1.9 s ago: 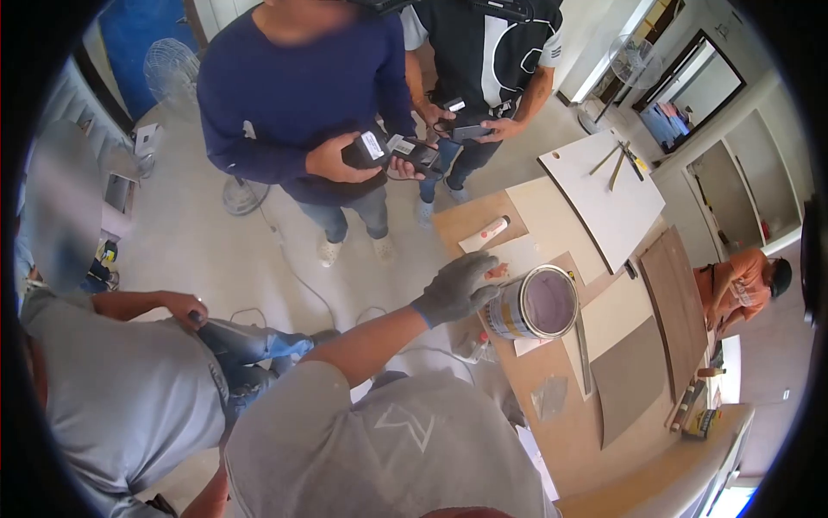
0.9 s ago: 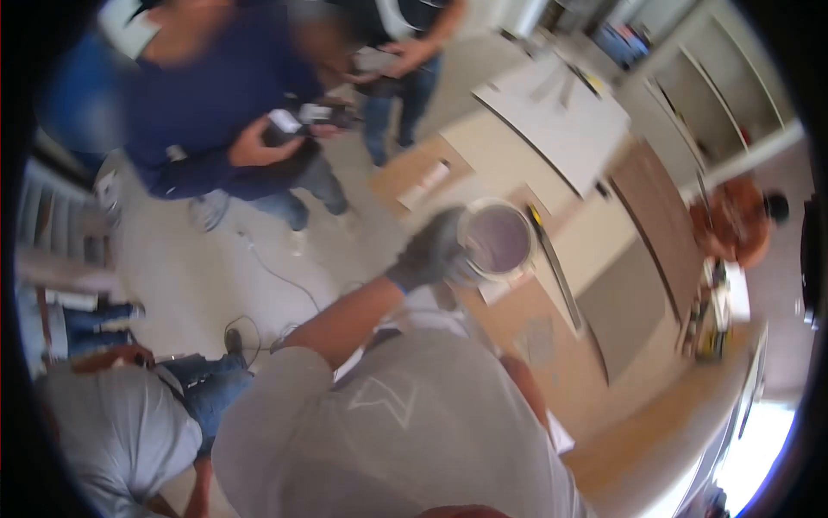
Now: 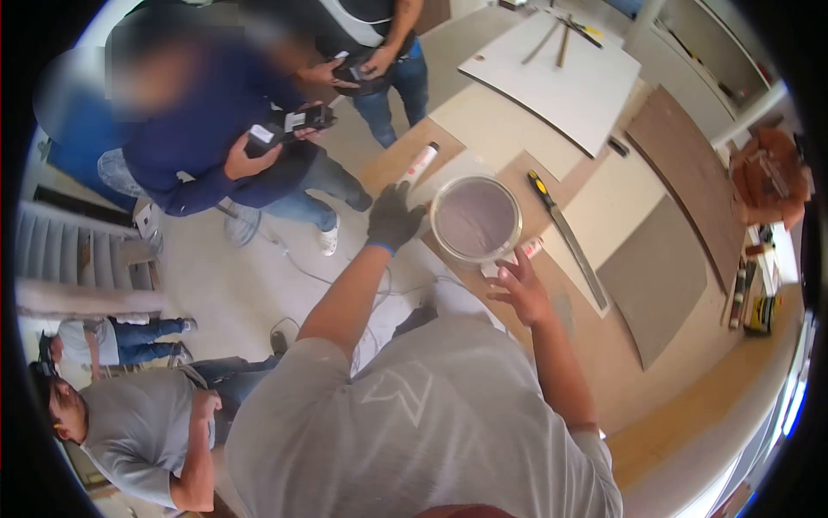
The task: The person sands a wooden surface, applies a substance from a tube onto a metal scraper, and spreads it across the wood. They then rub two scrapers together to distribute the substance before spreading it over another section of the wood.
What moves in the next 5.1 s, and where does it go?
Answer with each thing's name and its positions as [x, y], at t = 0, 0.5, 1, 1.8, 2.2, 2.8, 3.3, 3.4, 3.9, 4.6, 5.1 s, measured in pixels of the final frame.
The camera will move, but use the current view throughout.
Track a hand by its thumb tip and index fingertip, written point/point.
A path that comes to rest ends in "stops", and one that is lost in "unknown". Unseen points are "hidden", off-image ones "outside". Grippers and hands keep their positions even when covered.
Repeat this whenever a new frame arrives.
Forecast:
white tube with black cap: [419, 166] [419, 166] [424, 159] [568, 275] [599, 228] stops
flat metal scraper: hidden hidden [545, 315] [551, 314] [570, 317] [558, 305] [544, 298] [550, 302] stops
left hand: [420, 208]/[403, 183] [370, 152]/[349, 138] [423, 177]/[418, 160] [573, 283]/[572, 268] [572, 296]/[565, 291] [546, 321]/[550, 307] [554, 330]/[556, 315] [556, 323]/[557, 309] [559, 330]/[561, 306] [558, 324]/[560, 305] [473, 323]/[491, 313]
right hand: [503, 267]/[516, 247] [500, 255]/[512, 244] [545, 303]/[568, 294] [548, 333]/[579, 305] [589, 318]/[579, 315] [555, 313]/[543, 314] [548, 314]/[540, 314] [545, 314]/[537, 313] [541, 326]/[542, 326] [553, 316]/[543, 312] [551, 316]/[545, 316]

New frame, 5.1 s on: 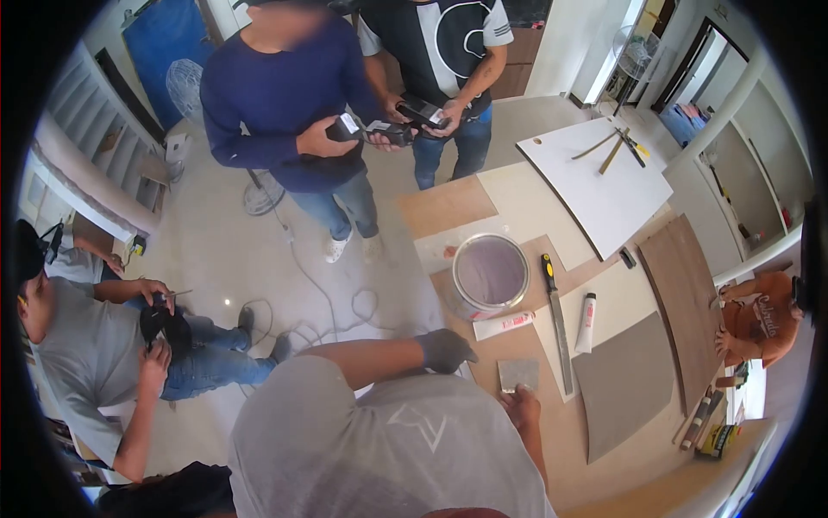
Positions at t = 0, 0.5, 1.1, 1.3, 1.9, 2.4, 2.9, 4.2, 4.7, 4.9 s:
flat metal scraper: [519, 376] [519, 374] [519, 370] [512, 363] [515, 360] [524, 353] hidden hidden [512, 355] [512, 354]
left hand: [454, 363]/[471, 361] [420, 322]/[432, 322] [421, 322]/[434, 326] [444, 336]/[458, 339] [511, 367]/[516, 359] [522, 376]/[527, 366] [528, 361]/[528, 355] [513, 378]/[510, 374] [503, 382]/[501, 377] [498, 384]/[496, 379]
right hand: [520, 386]/[514, 384] [519, 383]/[516, 384] [516, 380]/[512, 382] [508, 374]/[500, 376] [485, 395]/[511, 370] [493, 388]/[512, 363] [495, 382]/[511, 363] [492, 388]/[502, 373] [504, 382]/[513, 370] [501, 382]/[510, 372]

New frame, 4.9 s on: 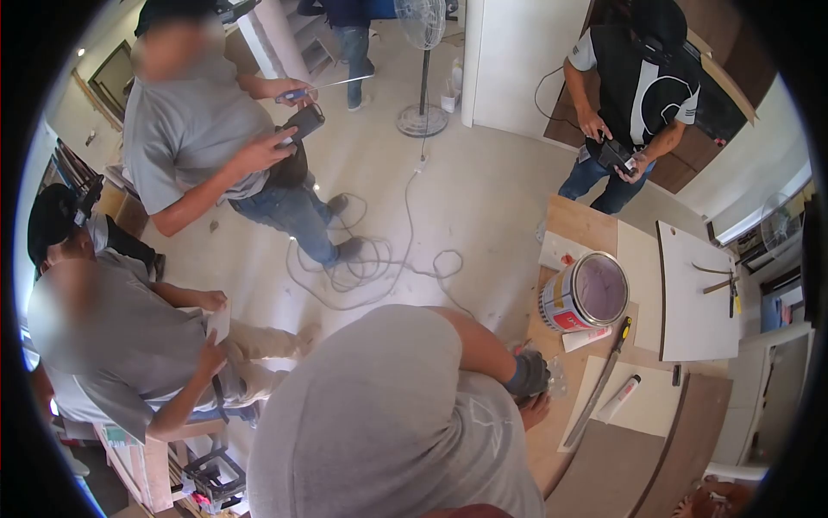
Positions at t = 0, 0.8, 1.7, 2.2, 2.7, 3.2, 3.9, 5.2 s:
flat metal scraper: [554, 377] [554, 373] [558, 382] [557, 382] [567, 385] [547, 365] [537, 366] [570, 384]
left hand: [530, 391]/[531, 386] [530, 388]/[531, 381] [540, 393]/[551, 385] [550, 394]/[563, 387] [569, 384]/[575, 380] [542, 361]/[540, 358] [530, 358]/[533, 352] [572, 392]/[578, 387]
right hand: [527, 394]/[541, 391] [534, 395]/[556, 386] [537, 398]/[554, 395] [537, 400]/[552, 396] [536, 398]/[560, 391] [528, 399]/[556, 387] [515, 392]/[559, 377] [556, 403]/[578, 383]

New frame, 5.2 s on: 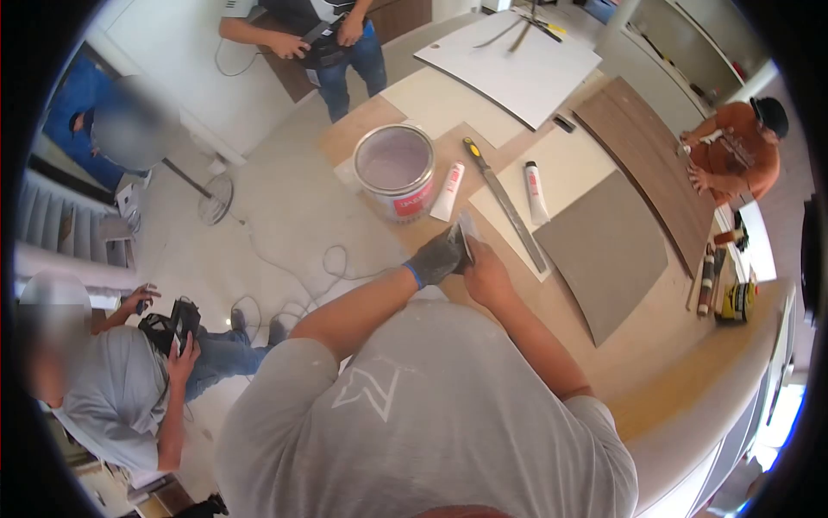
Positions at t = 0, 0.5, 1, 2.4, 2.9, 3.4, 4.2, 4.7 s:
flat metal scraper: [464, 241] [472, 247] [479, 243] [475, 235] [478, 236] [482, 242] [465, 238] [462, 234]
left hand: [472, 244]/[477, 234] [474, 259]/[474, 244] [474, 269]/[478, 250] [485, 257]/[480, 239] [486, 256]/[477, 244] [479, 270]/[475, 249] [460, 272]/[466, 251] [463, 249]/[456, 221]
right hand: [473, 265]/[469, 233] [467, 250]/[468, 239] [479, 230]/[475, 236] [475, 226]/[471, 229] [478, 226]/[473, 228] [490, 223]/[481, 237] [477, 215]/[464, 232] [466, 219]/[466, 221]

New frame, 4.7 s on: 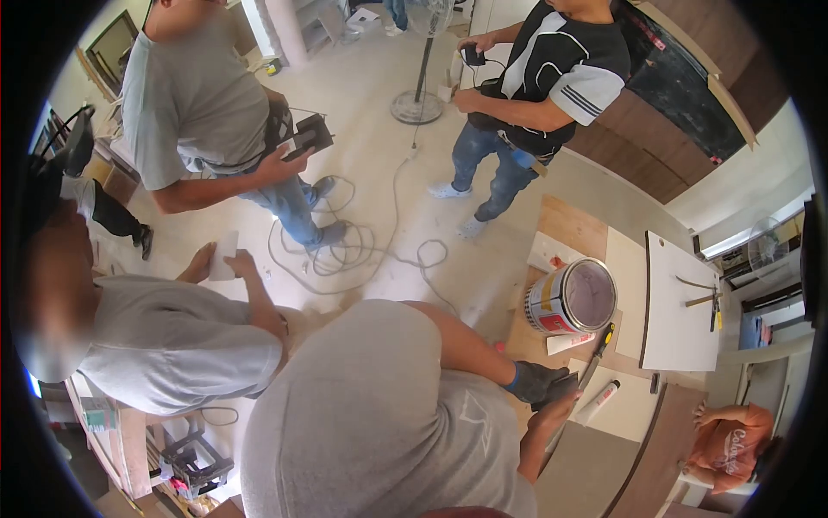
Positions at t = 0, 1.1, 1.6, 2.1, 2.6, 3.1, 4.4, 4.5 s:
flat metal scraper: [560, 390] [572, 423] [593, 428] [575, 437] [570, 429] [567, 421] [594, 440] [594, 439]
flat metal scraper: hidden hidden hidden hidden [563, 386] [591, 379] [585, 417] [579, 430]
left hand: [548, 397]/[563, 376] [577, 426]/[592, 411] [588, 408]/[611, 399] [580, 429]/[601, 427] [565, 387]/[569, 389] [590, 371]/[595, 373] [577, 408]/[574, 404] [577, 427]/[576, 423]
right hand: [580, 392]/[569, 385] [592, 421]/[577, 413] [605, 431]/[599, 419] [583, 413]/[573, 411] [575, 432]/[573, 431] [578, 421]/[585, 422] [581, 446]/[587, 430] [593, 448]/[600, 427]

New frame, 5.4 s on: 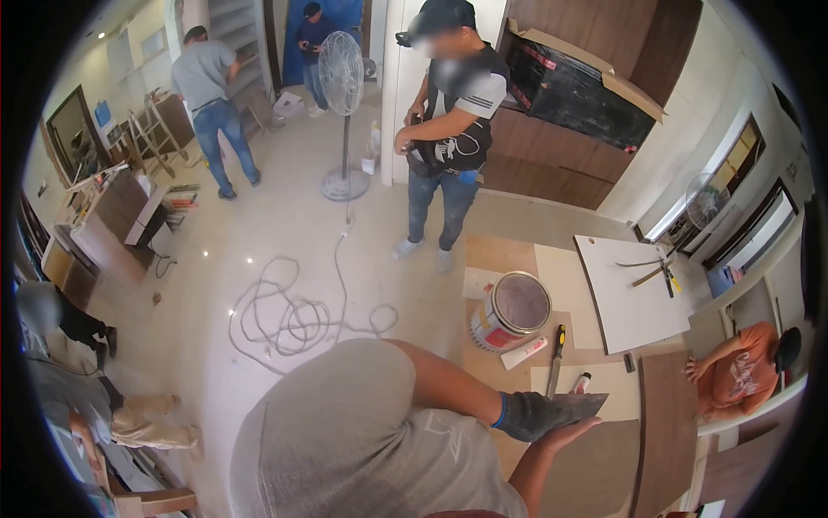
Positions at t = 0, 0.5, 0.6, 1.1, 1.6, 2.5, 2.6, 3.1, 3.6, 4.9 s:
flat metal scraper: [580, 408] [527, 403] [516, 407] [518, 420] [514, 418] hidden hidden hidden hidden hidden
left hand: [544, 430]/[566, 419] [510, 394]/[514, 391] [499, 398]/[505, 391] [493, 423]/[508, 423] [503, 432]/[515, 431] [507, 426]/[510, 423] stops
right hand: [600, 419]/[586, 390] [512, 394]/[539, 400] [494, 406]/[530, 408] [460, 433]/[488, 427] [468, 433]/[484, 428] [475, 432]/[493, 431] [476, 433]/[492, 429] [481, 435]/[490, 428] [481, 436]/[491, 429] [464, 431]/[489, 427]

